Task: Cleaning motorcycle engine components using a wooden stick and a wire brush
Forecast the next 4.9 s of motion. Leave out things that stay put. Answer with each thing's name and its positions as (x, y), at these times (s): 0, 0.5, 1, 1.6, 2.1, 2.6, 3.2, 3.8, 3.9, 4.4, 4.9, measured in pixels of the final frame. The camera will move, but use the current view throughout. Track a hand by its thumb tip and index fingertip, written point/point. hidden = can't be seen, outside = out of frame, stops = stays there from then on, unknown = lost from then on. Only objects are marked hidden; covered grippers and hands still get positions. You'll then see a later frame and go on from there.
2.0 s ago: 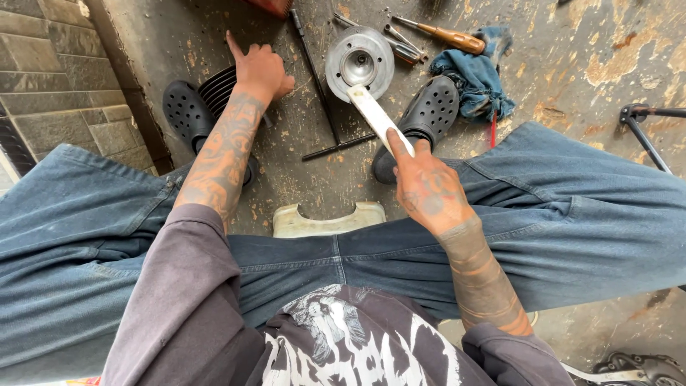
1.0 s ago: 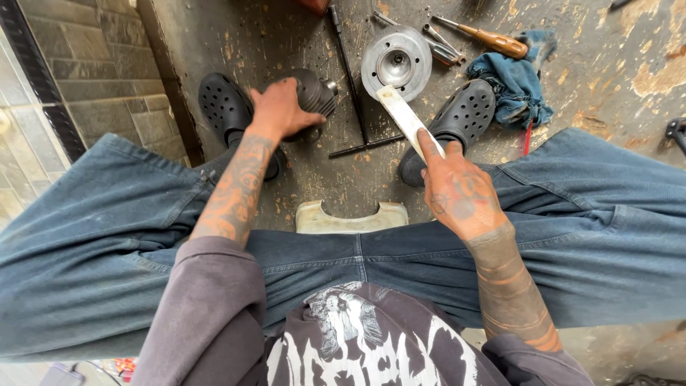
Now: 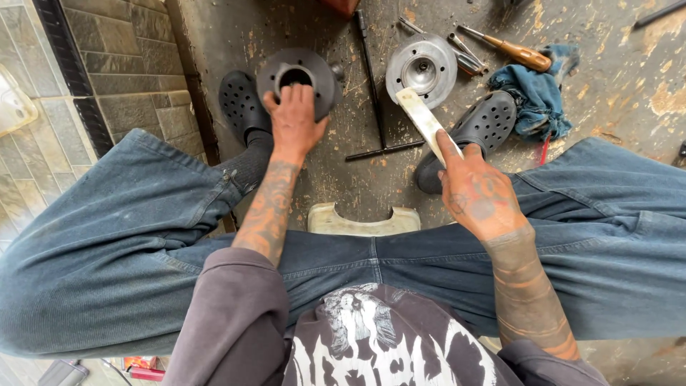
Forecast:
black finned engine cylinder: (297, 87) (299, 101) (306, 99) (307, 98) (306, 94) (305, 98) (309, 97) stops
wooden-handled wire brush: (428, 125) (410, 116) (396, 116) (351, 69) (348, 74) (350, 96) (367, 127) (357, 92) (355, 96) (349, 83) (359, 97)
left hand: (322, 117)/(309, 95) (323, 131)/(308, 112) (326, 88)/(293, 59) (325, 92)/(297, 64) (323, 91)/(295, 63) (323, 90)/(293, 63) (326, 91)/(295, 65) (324, 86)/(290, 62) stops
right hand: (444, 173)/(443, 132) (428, 161)/(425, 122) (410, 163)/(405, 119) (361, 114)/(357, 79) (359, 125)/(353, 91) (370, 141)/(357, 104) (382, 169)/(370, 132) (371, 116)/(375, 113) (369, 115)/(374, 115) (361, 105)/(363, 104) (370, 109)/(371, 112)

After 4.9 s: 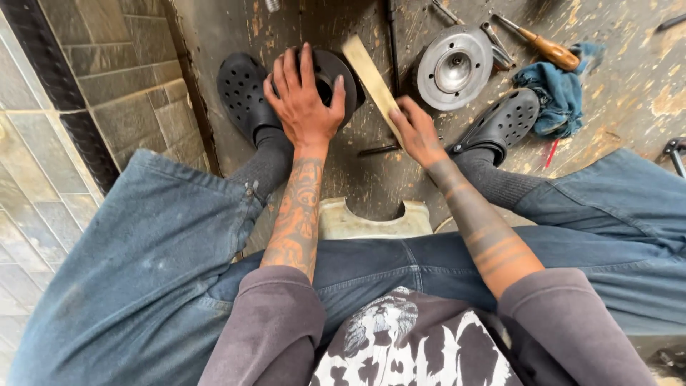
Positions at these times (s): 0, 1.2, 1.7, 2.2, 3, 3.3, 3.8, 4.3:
wooden-handled wire brush: (377, 90) (367, 70) (367, 55) (371, 72) (371, 63) (391, 97) (388, 99) (396, 104)
right hand: (392, 107)/(389, 108) (382, 87)/(380, 92) (384, 85)/(384, 86) (387, 88)/(382, 94) (389, 88)/(388, 92) (403, 110)/(402, 116) (404, 110)/(404, 119) (409, 113)/(412, 122)

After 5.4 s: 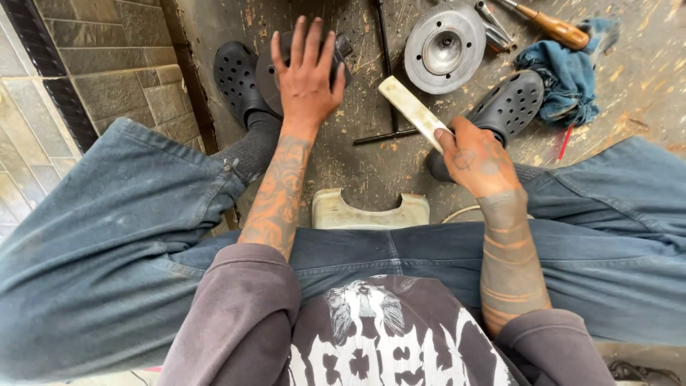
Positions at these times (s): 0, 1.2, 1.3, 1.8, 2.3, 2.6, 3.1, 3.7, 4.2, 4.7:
wooden-handled wire brush: (420, 117) (427, 110) (428, 108) (434, 105) (431, 106) (432, 95) (390, 72) (373, 34) (352, 23) (356, 55)
left hand: (341, 63)/(329, 29) (354, 78)/(345, 42) (353, 77)/(344, 43) (356, 79)/(345, 47) (356, 81)/(345, 56) (332, 41)/(320, 39) (255, 30)/(241, 19) (290, 45)/(273, 39) stops
right hand: (443, 135)/(453, 141) (451, 128)/(459, 131) (451, 129)/(459, 129) (456, 127)/(463, 126) (455, 128)/(463, 130) (442, 127)/(452, 112) (394, 116)/(402, 72) (378, 76)/(373, 41) (360, 71)/(357, 37) (367, 90)/(363, 57)

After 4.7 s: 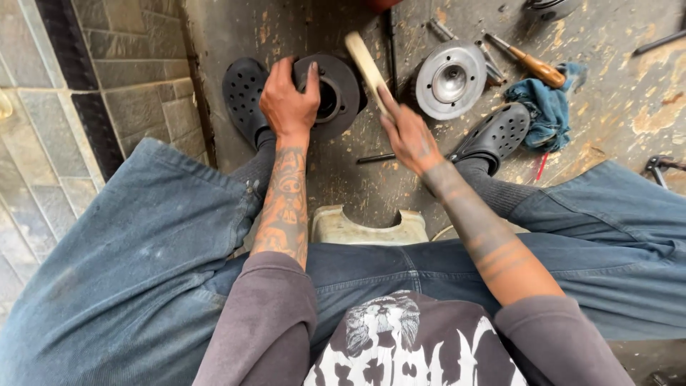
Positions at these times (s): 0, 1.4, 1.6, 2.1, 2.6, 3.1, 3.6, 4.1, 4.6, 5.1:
black finned engine cylinder: (325, 94) (326, 90) (327, 91) (328, 87) (329, 85) (333, 87) (333, 91) (322, 85) (318, 85) (310, 83)
wooden-handled wire brush: (374, 81) (358, 49) (384, 90) (385, 86) (387, 87) (409, 110) (436, 122) (462, 104) stops
left hand: (313, 65)/(294, 59) (314, 59)/(298, 58) (315, 61)/(298, 59) (316, 61)/(298, 57) (317, 57)/(298, 55) (320, 57)/(302, 56) (320, 57)/(304, 49) (364, 88)/(364, 54) (361, 79)/(359, 69) (359, 60)/(357, 61)
right hand: (383, 115)/(380, 83) (369, 84)/(363, 51) (394, 119)/(389, 88) (392, 125)/(390, 90) (391, 123)/(388, 88) (410, 146)/(411, 116) (441, 153)/(454, 119) (459, 146)/(482, 108) stops

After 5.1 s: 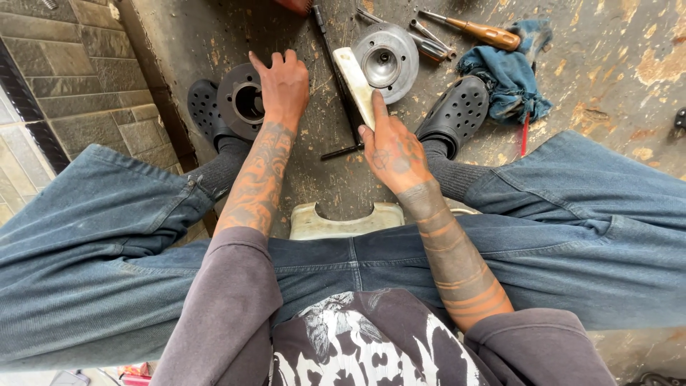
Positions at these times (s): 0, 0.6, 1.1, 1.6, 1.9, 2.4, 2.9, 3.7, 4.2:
left hand: (294, 73)/(291, 74) (292, 75)/(289, 82) (294, 76)/(293, 81) (296, 73)/(294, 80) (294, 82)/(291, 86) (304, 81)/(292, 83) (299, 90)/(295, 85) (310, 99)/(291, 84) (319, 96)/(297, 80)
right hand: (366, 130)/(381, 91) (366, 131)/(382, 93) (366, 132)/(382, 94) (367, 131)/(382, 93) (364, 131)/(375, 96) (363, 134)/(373, 98) stops

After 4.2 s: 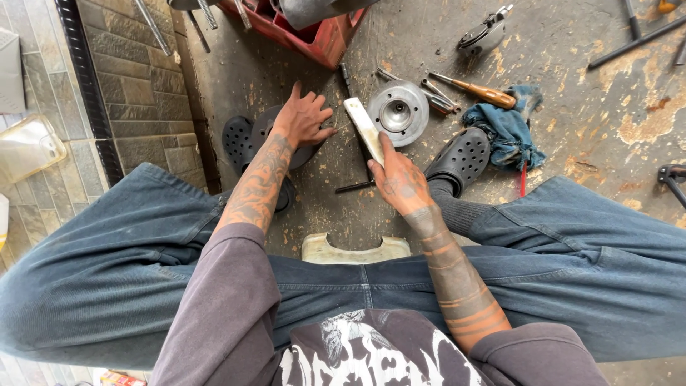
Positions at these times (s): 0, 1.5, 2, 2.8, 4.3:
black finned engine cylinder: (283, 137) (285, 136) (293, 139) (296, 138) (301, 127)
wooden-handled wire brush: (367, 133) (372, 132) (373, 133) (334, 135) (325, 126)
left hand: (335, 130)/(318, 115) (318, 111)/(309, 106) (289, 96)/(286, 90) (275, 108)/(267, 116) (286, 90)/(279, 100)
right hand: (373, 163)/(381, 134) (377, 163)/(386, 133) (380, 165)/(388, 135) (346, 168)/(343, 137) (334, 155)/(332, 129)

